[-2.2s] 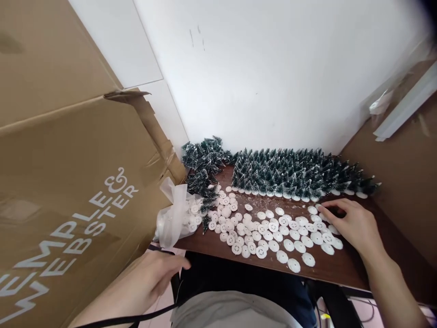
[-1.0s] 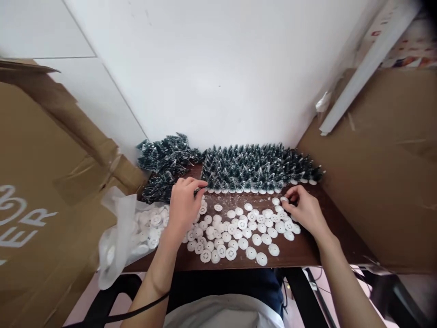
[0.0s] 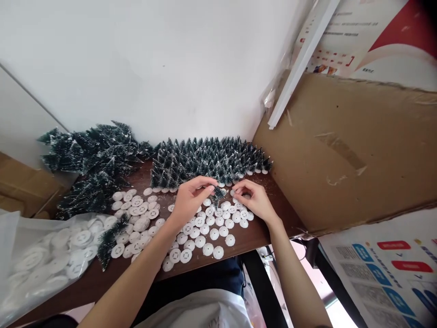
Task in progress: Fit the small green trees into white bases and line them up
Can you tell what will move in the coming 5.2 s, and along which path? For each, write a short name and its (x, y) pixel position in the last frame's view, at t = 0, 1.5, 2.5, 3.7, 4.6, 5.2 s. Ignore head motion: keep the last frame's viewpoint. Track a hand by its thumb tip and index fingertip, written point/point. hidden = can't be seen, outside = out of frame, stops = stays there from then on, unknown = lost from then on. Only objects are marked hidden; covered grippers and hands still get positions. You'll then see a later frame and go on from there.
small green tree: (218, 192) (217, 188) (217, 187) (217, 190) (263, 159) (255, 171)
white round base: (233, 192) (227, 188) (230, 186) (217, 201) (257, 170) (252, 179)
left hand: (214, 187)/(218, 185) (211, 186)/(213, 184) (212, 188)/(214, 186) (215, 191)/(211, 171) (205, 185)/(197, 163) (205, 186)/(200, 164)
right hand: (234, 194)/(233, 191) (226, 194)/(227, 179) (229, 191)/(229, 183) (214, 206)/(216, 177) (255, 163)/(268, 149) (248, 179)/(256, 166)

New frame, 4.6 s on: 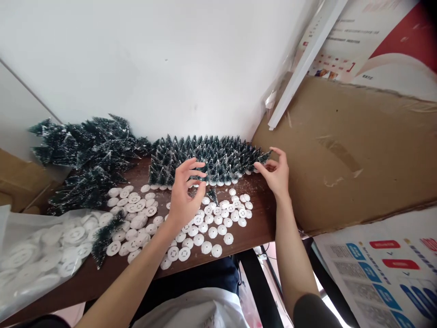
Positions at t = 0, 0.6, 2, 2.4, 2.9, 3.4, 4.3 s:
small green tree: (264, 159) (254, 170) (251, 169) stops
white round base: (257, 169) (250, 178) (246, 176) (245, 176) hidden hidden hidden
left hand: (206, 183)/(199, 160) (206, 183)/(201, 161) (205, 183)/(203, 162) (208, 188)/(220, 187) (206, 198)/(220, 200) (206, 198)/(221, 197) (215, 194)/(224, 192)
right hand: (255, 163)/(268, 149) (247, 178)/(255, 166) (249, 173)/(249, 171) (249, 173)/(247, 168) (238, 184)/(239, 186) (233, 193)/(232, 191) (234, 195)/(232, 191)

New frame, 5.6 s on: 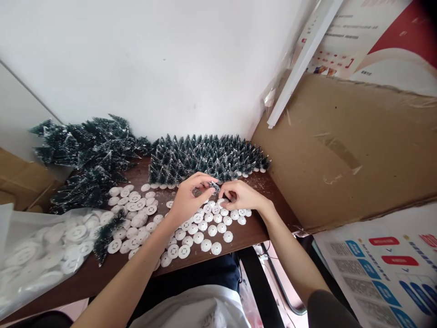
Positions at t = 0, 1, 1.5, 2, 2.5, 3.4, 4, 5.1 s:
small green tree: (214, 188) (214, 185) (213, 184) (213, 183) (214, 183) (214, 183) (216, 186) (205, 171)
left hand: (214, 188)/(219, 183) (214, 185)/(214, 178) (212, 183)/(212, 177) (211, 183)/(213, 176) (212, 184)/(214, 177) (216, 188)/(216, 177) (219, 194)/(220, 176) (214, 178)/(209, 164)
right hand: (223, 205)/(222, 201) (219, 198)/(221, 185) (219, 196)/(221, 182) (219, 195)/(221, 180) (218, 196)/(220, 180) (218, 196)/(220, 181) (218, 195)/(220, 169) (232, 222)/(217, 213)

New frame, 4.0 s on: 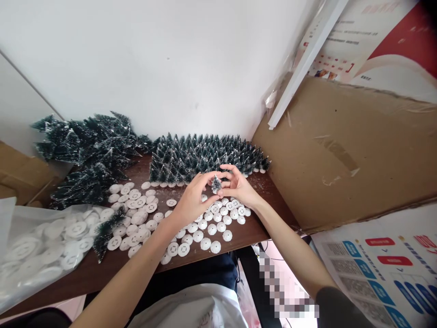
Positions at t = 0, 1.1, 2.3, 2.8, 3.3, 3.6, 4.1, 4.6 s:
small green tree: (216, 185) (206, 170) (229, 187) (230, 188) (259, 170) (261, 170) (261, 169) (260, 165)
white round base: (218, 193) hidden (228, 198) (242, 186) (253, 175) stops
left hand: (219, 193)/(221, 176) (215, 177)/(210, 163) (231, 198)/(232, 179) (220, 198)/(233, 173) (226, 197)/(224, 166) (224, 195)/(224, 167) (221, 193)/(222, 166) (205, 195)/(212, 182)
right hand: (219, 194)/(221, 168) (233, 220)/(218, 211) (249, 221)/(240, 220) (225, 195)/(227, 189) (251, 174)/(255, 172) (255, 172)/(258, 169) (257, 174)/(259, 169) (261, 183)/(262, 178)

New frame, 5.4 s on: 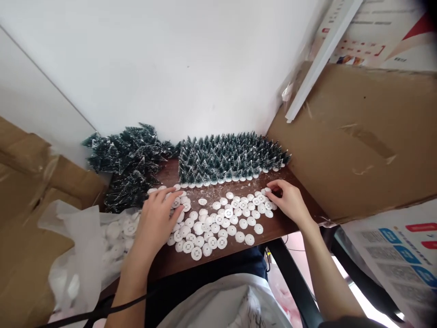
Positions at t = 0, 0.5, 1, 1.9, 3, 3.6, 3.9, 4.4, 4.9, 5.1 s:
white round base: (266, 191) (261, 194) (249, 197) (252, 194) (248, 196) (246, 197) stops
left hand: (180, 203)/(182, 193) (164, 184)/(162, 177) (155, 179)/(155, 183) (158, 179)/(157, 181) (246, 188)/(247, 183) (243, 189)/(243, 182) (242, 190)/(244, 182) (243, 191)/(244, 185) (244, 193)/(245, 188) (245, 194)/(248, 188)
right hand: (267, 192)/(267, 188) (261, 197)/(263, 189) (249, 201)/(250, 197) (252, 198)/(253, 192) (247, 200)/(252, 187) (246, 201)/(249, 189) (245, 202)/(248, 189) (246, 201)/(250, 187) (244, 202)/(248, 186) (243, 202)/(245, 187)

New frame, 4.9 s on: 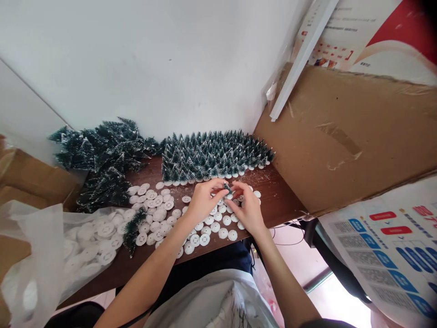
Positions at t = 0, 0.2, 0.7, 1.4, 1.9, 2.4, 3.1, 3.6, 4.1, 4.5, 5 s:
small green tree: (227, 189) (228, 189) (228, 190) (261, 179) (258, 171) (257, 169) (254, 165) (254, 165) hidden hidden hidden
white round base: (229, 196) (229, 197) (228, 199) (250, 184) (251, 175) (253, 175) hidden hidden hidden hidden hidden
left hand: (227, 191)/(229, 186) (228, 192)/(232, 186) (229, 194)/(230, 190) (224, 183)/(225, 175) (223, 184)/(225, 176) (223, 185)/(225, 176) (223, 186)/(226, 176) (220, 184)/(224, 180) (156, 187)/(161, 184) (157, 202)/(158, 195) (140, 226)/(150, 210)
right hand: (228, 200)/(231, 184) (227, 200)/(228, 185) (225, 202)/(225, 183) (246, 188)/(266, 173) (251, 176)/(257, 163) (253, 175)/(254, 164) (259, 179)/(252, 178) (256, 177)/(249, 176) (252, 195)/(245, 197) (252, 201)/(242, 201) (247, 196)/(241, 195)

